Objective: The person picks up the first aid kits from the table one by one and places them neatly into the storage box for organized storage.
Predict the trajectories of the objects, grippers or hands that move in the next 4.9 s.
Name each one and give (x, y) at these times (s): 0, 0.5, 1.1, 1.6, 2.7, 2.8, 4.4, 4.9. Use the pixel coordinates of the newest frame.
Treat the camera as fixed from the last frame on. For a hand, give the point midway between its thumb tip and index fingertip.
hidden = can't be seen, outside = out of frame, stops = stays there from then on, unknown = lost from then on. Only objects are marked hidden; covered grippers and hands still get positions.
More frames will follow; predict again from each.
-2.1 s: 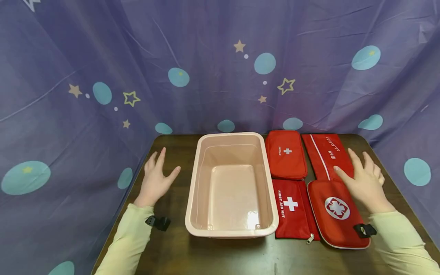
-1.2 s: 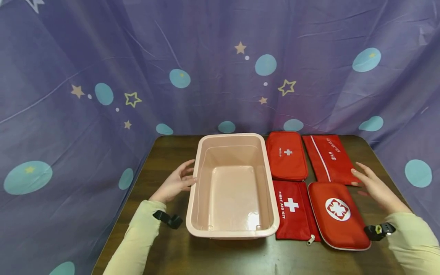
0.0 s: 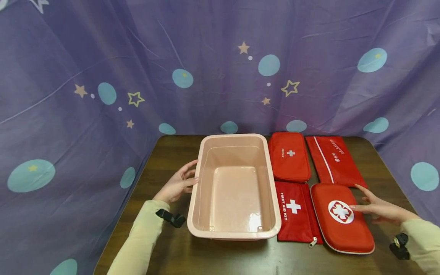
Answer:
right hand: (350, 196) (341, 202) (335, 204) (334, 204) (343, 201) (345, 202) unknown

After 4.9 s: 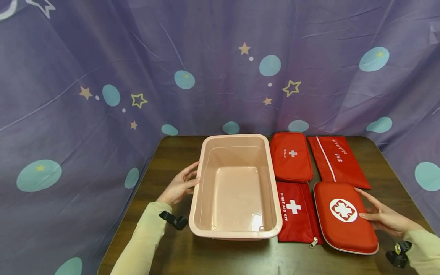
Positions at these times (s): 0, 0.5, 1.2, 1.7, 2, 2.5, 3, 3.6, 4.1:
red hard-shell first aid case with round white logo: (345, 217) (345, 215) (340, 206) (341, 202) (340, 199) (334, 191) (332, 185) (331, 180) (327, 176)
right hand: (353, 201) (353, 200) (348, 191) (350, 187) (349, 184) (346, 177) (344, 170) (343, 165) (340, 162)

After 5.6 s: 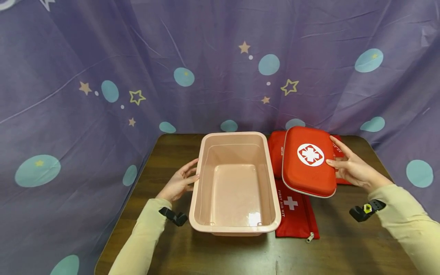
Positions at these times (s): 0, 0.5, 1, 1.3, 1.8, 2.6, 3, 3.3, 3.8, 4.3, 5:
red hard-shell first aid case with round white logo: (309, 161) (307, 158) (301, 157) (296, 156) (284, 154) (267, 152) (256, 152) (248, 151) (238, 156) (231, 164) (227, 172)
right hand: (324, 147) (321, 145) (313, 143) (308, 142) (295, 139) (279, 138) (269, 138) (262, 137) (249, 141) (238, 148) (231, 157)

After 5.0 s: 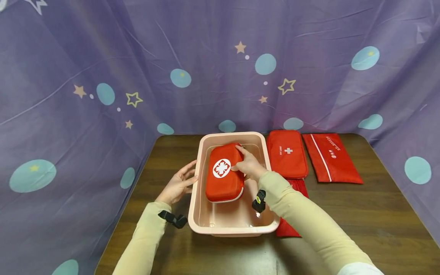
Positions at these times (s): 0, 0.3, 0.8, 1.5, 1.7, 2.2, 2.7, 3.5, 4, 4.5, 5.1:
red hard-shell first aid case with round white logo: (225, 173) (222, 173) (222, 176) (223, 184) (223, 184) (224, 183) (225, 184) stops
right hand: (228, 157) (226, 159) (224, 161) (223, 169) (224, 169) (224, 169) (226, 170) (226, 171) (226, 170) (222, 170) (218, 167)

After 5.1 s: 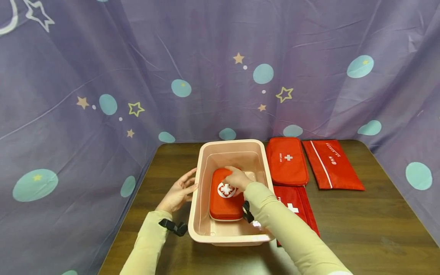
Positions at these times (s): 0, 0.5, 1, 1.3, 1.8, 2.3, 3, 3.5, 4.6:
right hand: (218, 174) (219, 170) (227, 159) (232, 158) (241, 164) (250, 166) (276, 167) (288, 166) (302, 179)

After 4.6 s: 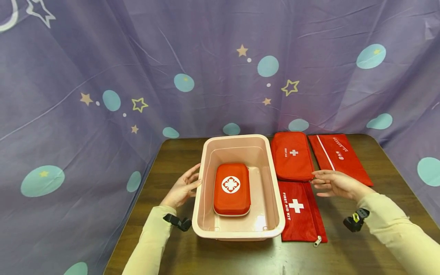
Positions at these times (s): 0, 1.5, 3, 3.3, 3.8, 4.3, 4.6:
right hand: (308, 175) (308, 187) (301, 191) (299, 192) stops

